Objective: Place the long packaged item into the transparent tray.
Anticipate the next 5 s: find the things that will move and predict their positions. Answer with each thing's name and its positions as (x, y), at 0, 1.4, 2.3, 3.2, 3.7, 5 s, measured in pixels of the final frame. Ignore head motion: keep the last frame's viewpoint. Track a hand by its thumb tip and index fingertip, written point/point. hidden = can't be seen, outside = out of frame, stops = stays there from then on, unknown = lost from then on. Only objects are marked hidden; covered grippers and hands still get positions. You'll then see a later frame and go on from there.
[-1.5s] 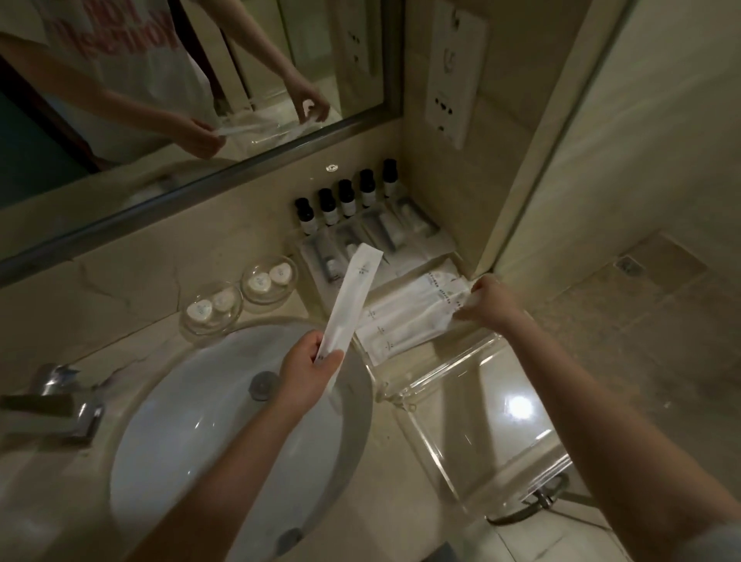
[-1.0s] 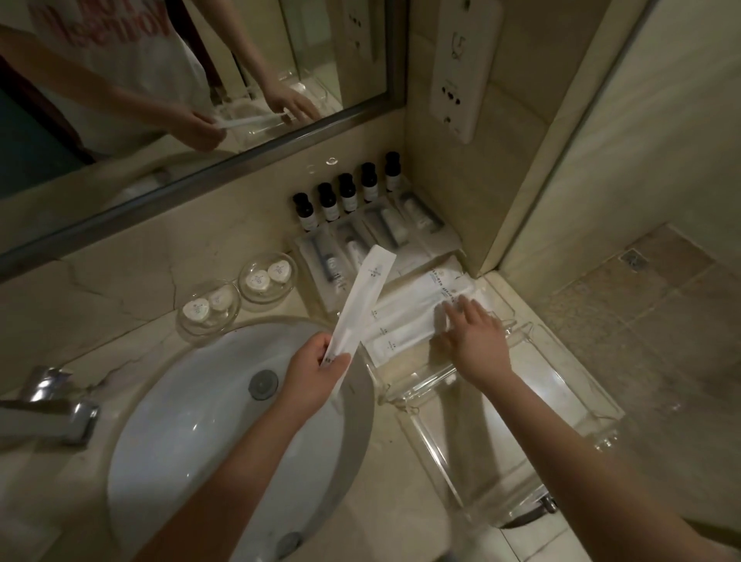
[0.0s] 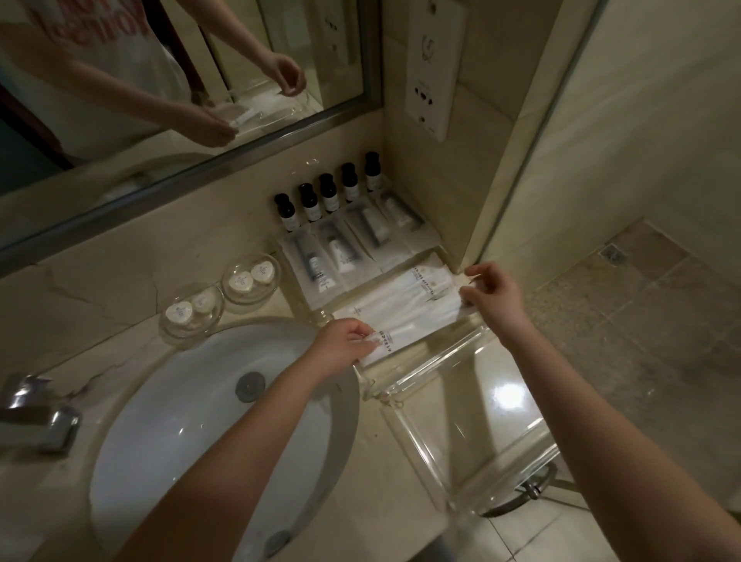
long white toiletry packet: (419, 324) (431, 319) (415, 337) (413, 341) (410, 345) (419, 339)
left hand: (374, 344)/(374, 336) (395, 354)/(394, 335) (388, 366)/(390, 344) (394, 347)/(386, 312) (386, 350)/(380, 315) (372, 349)/(375, 324)
right hand: (461, 290)/(463, 277) (468, 280)/(469, 278) (436, 331)/(440, 303) (416, 303)/(416, 270) (420, 309)/(423, 274) (406, 326)/(410, 286)

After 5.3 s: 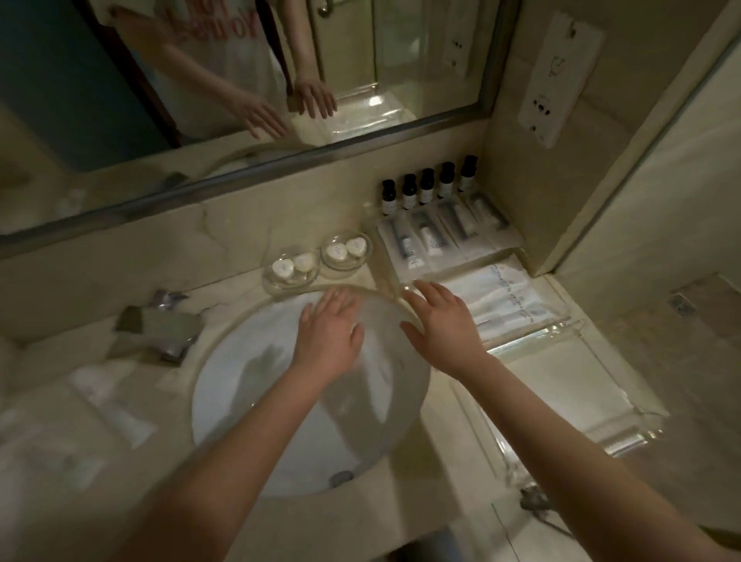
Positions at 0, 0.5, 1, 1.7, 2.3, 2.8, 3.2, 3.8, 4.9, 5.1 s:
long white toiletry packet: (112, 407) (112, 407) (91, 396) (71, 386) (260, 328) (414, 341) (480, 339) (558, 361) (531, 367) (531, 367)
long white toiletry packet: hidden outside outside outside (178, 350) (350, 310) (409, 307) (468, 342) (543, 331) (519, 334)
left hand: (358, 321)/(356, 295) (82, 486)/(71, 466) (6, 545)/outside outside (186, 374)/(183, 366) (369, 327)/(367, 326) (435, 328)/(437, 325) (494, 356)/(487, 356) (496, 325)/(480, 321) (501, 311)/(493, 317)
right hand: (406, 332)/(406, 299) (148, 450)/(145, 427) (97, 434)/(103, 402) (88, 416)/(97, 410) (282, 369)/(270, 365) (461, 352)/(453, 327) (528, 345)/(555, 329) (593, 348)/(608, 355) (623, 320)/(627, 324) (592, 338)/(593, 340)

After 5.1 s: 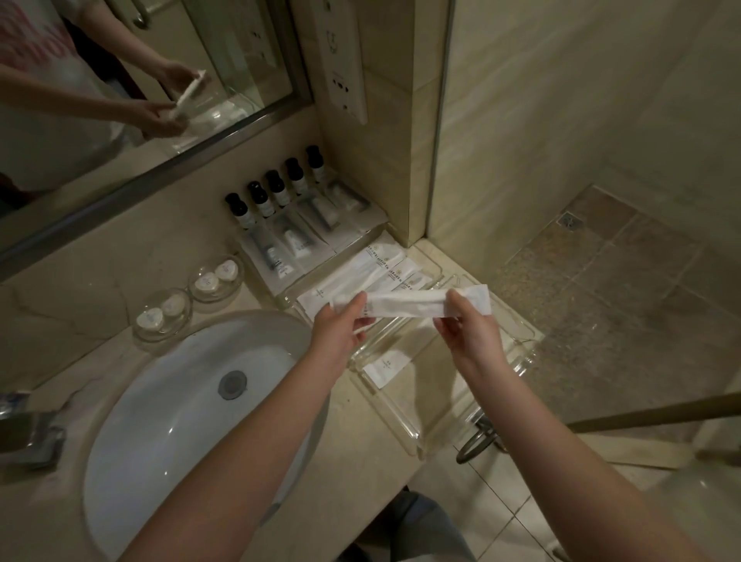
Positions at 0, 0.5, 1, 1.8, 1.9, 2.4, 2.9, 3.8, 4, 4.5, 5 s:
long white toiletry packet: (411, 304) (396, 315) (447, 339) (435, 348) stops
long white toiletry packet: outside outside outside outside outside outside outside outside outside outside (131, 458)
long white toiletry packet: outside outside outside outside outside outside outside outside outside outside (76, 455)
left hand: (364, 296)/(361, 303) (392, 269)/(378, 245) (396, 356)/(391, 335) (409, 386)/(418, 350) (410, 386)/(417, 350) (317, 368)/(312, 341) outside outside outside outside (104, 465)/(79, 484)
right hand: (449, 294)/(450, 296) (381, 309)/(384, 305) (457, 332)/(453, 322) (450, 345)/(450, 315) (450, 346)/(449, 314) (357, 351)/(354, 315) (76, 523)/(68, 494) outside outside outside (178, 418)/(176, 413)

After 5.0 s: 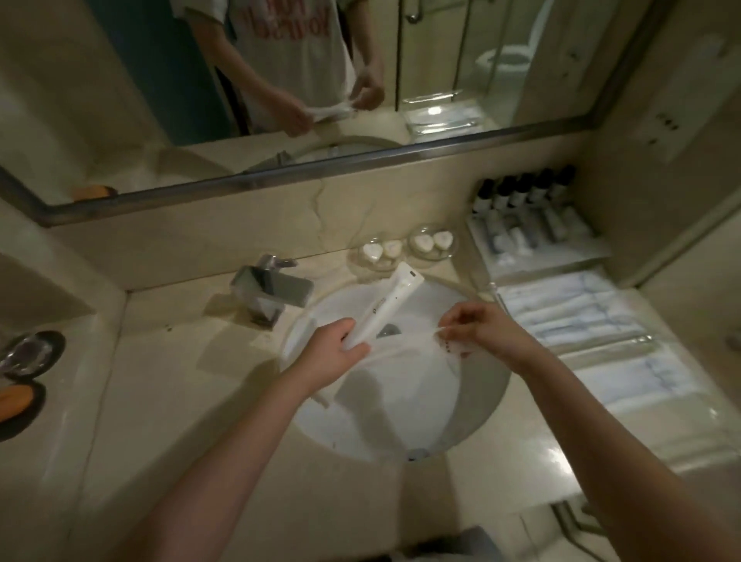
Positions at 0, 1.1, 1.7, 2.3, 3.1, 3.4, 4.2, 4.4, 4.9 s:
long white toiletry packet: (399, 346) outside (731, 412) outside stops
long white toiletry packet: (368, 324) (611, 359) (621, 369) (702, 372) (717, 408) (717, 404) (695, 400) (727, 416) (700, 433)
left hand: (370, 342)/(357, 346) (587, 376)/(581, 366) (596, 385)/(586, 374) (678, 389)/(668, 382) (693, 418)/(708, 422) (654, 402)/(647, 389) (692, 403)/(682, 407) (712, 422)/(702, 427) (632, 440)/(651, 416)
right hand: (438, 335)/(443, 330) (716, 354)/(731, 354) (679, 386)/(689, 386) (706, 338)/(703, 339) (724, 367)/(723, 363) outside outside outside (739, 404)/outside

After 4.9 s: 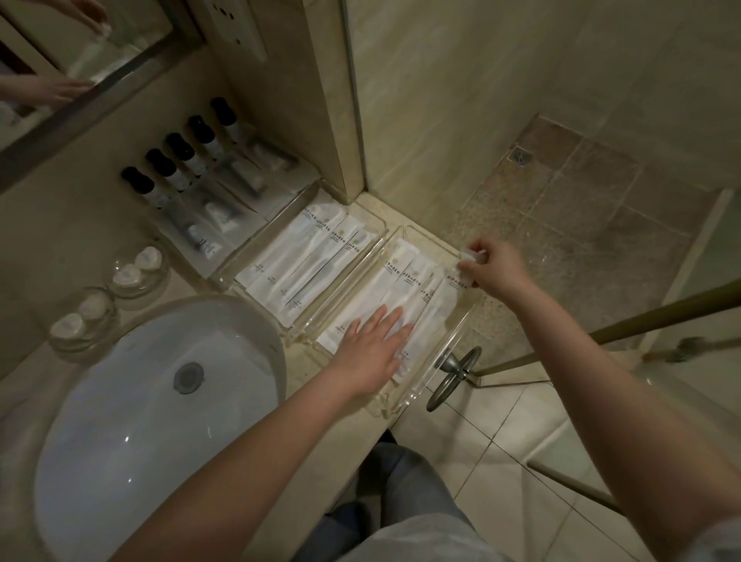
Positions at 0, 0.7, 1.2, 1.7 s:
long white toiletry packet: (434, 319) (424, 337) (416, 348) (406, 352)
left hand: (400, 353)/(409, 318) (403, 361)/(408, 324) (398, 355)/(400, 315) (370, 340)/(365, 305)
right hand: (458, 265)/(463, 257) (451, 306)/(455, 306) (417, 297)/(414, 264) (395, 298)/(390, 260)

